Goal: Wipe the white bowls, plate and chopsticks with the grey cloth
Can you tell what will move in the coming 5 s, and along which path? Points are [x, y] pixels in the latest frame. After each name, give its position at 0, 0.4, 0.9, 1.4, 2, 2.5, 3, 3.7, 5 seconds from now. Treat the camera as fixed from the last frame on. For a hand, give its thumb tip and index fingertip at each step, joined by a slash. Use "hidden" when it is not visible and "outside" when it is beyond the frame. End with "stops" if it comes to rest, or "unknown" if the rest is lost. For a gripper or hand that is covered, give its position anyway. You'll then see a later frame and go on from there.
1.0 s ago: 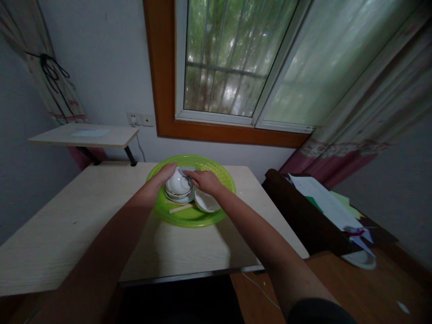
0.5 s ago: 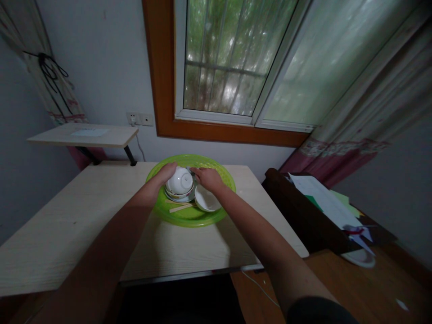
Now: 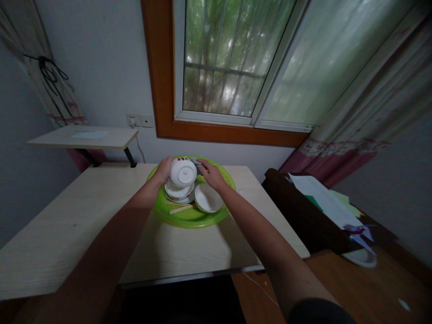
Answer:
white bowl with red pattern: [183, 173] [185, 172] [194, 166] [186, 159] [188, 162] [186, 160] [185, 159] [186, 159] [191, 160]
grey cloth: [198, 166] [201, 169] [205, 159] [206, 152] [204, 160] [189, 165] [199, 162] [201, 162] [209, 163]
left hand: [175, 159]/[174, 164] [176, 159]/[175, 164] [191, 173]/[188, 159] [187, 168]/[176, 154] [189, 172]/[180, 158] stops
right hand: [200, 166]/[196, 160] [191, 176]/[194, 162] [197, 169]/[205, 153] [202, 163]/[202, 154] [203, 164]/[205, 158] [194, 173]/[186, 168] [202, 167]/[196, 161] [204, 165]/[198, 157] [203, 163]/[203, 155]

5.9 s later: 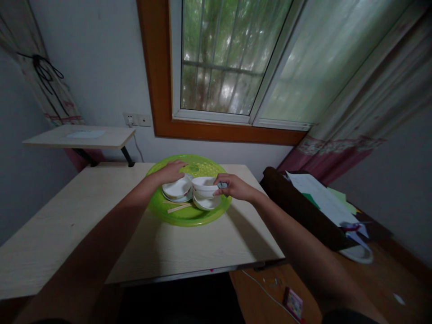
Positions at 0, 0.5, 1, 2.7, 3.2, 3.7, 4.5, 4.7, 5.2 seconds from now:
white bowl: [176, 186] [176, 186] [177, 186] hidden [181, 171] stops
grey cloth: [223, 185] [222, 191] [217, 182] [188, 162] [184, 167] [181, 174] [181, 174] [182, 174] [199, 168]
right hand: [214, 195]/[215, 190] [219, 199]/[215, 197] [210, 187]/[206, 184] [189, 167]/[187, 151] [188, 169]/[189, 165] [186, 169]/[187, 166] [190, 178]/[181, 168] [187, 179]/[187, 174] [202, 155]/[206, 160]

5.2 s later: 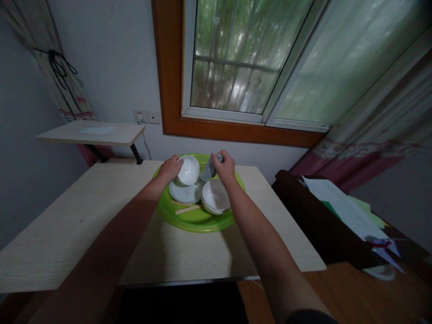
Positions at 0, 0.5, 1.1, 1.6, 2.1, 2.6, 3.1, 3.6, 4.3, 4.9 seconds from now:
grey cloth: [209, 168] [190, 174] [191, 170] [186, 171] [190, 166] [190, 171] [183, 180] [186, 176] [182, 168] [184, 175]
left hand: [182, 160]/[181, 162] [184, 160]/[185, 164] [186, 159]/[187, 163] [183, 157]/[184, 161] [182, 155]/[183, 161] [182, 153]/[182, 154] [182, 164]/[183, 168] [179, 163]/[180, 168] [174, 162]/[178, 166] [173, 163]/[175, 168]
right hand: [213, 155]/[217, 161] [187, 177]/[190, 179] [190, 174]/[193, 173] [181, 190]/[180, 174] [188, 183]/[191, 171] [195, 180]/[192, 171] [179, 201]/[178, 184] [187, 198]/[191, 182] [176, 198]/[176, 174] [184, 197]/[184, 184]

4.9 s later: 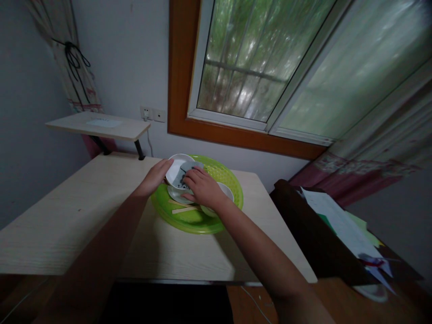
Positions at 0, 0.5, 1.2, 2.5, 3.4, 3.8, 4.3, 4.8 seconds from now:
right hand: [182, 196]/[183, 183] [185, 194]/[184, 187] [178, 196]/[182, 175] [177, 194]/[174, 184] [173, 199]/[174, 180] [178, 192]/[185, 186] [173, 200]/[173, 183] [178, 193]/[186, 187]

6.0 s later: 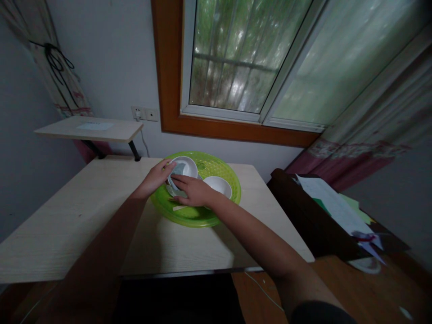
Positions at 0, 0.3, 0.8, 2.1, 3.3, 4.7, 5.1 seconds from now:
grey cloth: [176, 173] [182, 165] [178, 173] [183, 167] [184, 173] [174, 180] [182, 174]
right hand: [176, 199]/[170, 181] [178, 191]/[180, 171] [180, 191]/[175, 186] [174, 195]/[174, 173] [180, 190]/[183, 179] [173, 200]/[169, 179] [174, 192]/[181, 175]

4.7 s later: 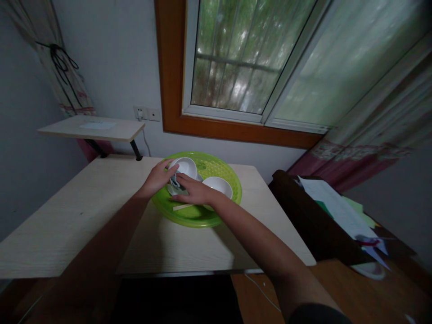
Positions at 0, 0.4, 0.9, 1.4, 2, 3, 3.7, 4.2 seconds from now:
grey cloth: [175, 180] [183, 174] [175, 178] [185, 169] [175, 176] [175, 178] [189, 169] [177, 180]
right hand: [173, 200]/[170, 179] [174, 192]/[182, 175] [174, 189]/[170, 176] [179, 186]/[185, 177] [176, 191]/[171, 181] [177, 187]/[175, 187] [179, 185]/[187, 182] [174, 198]/[173, 185]

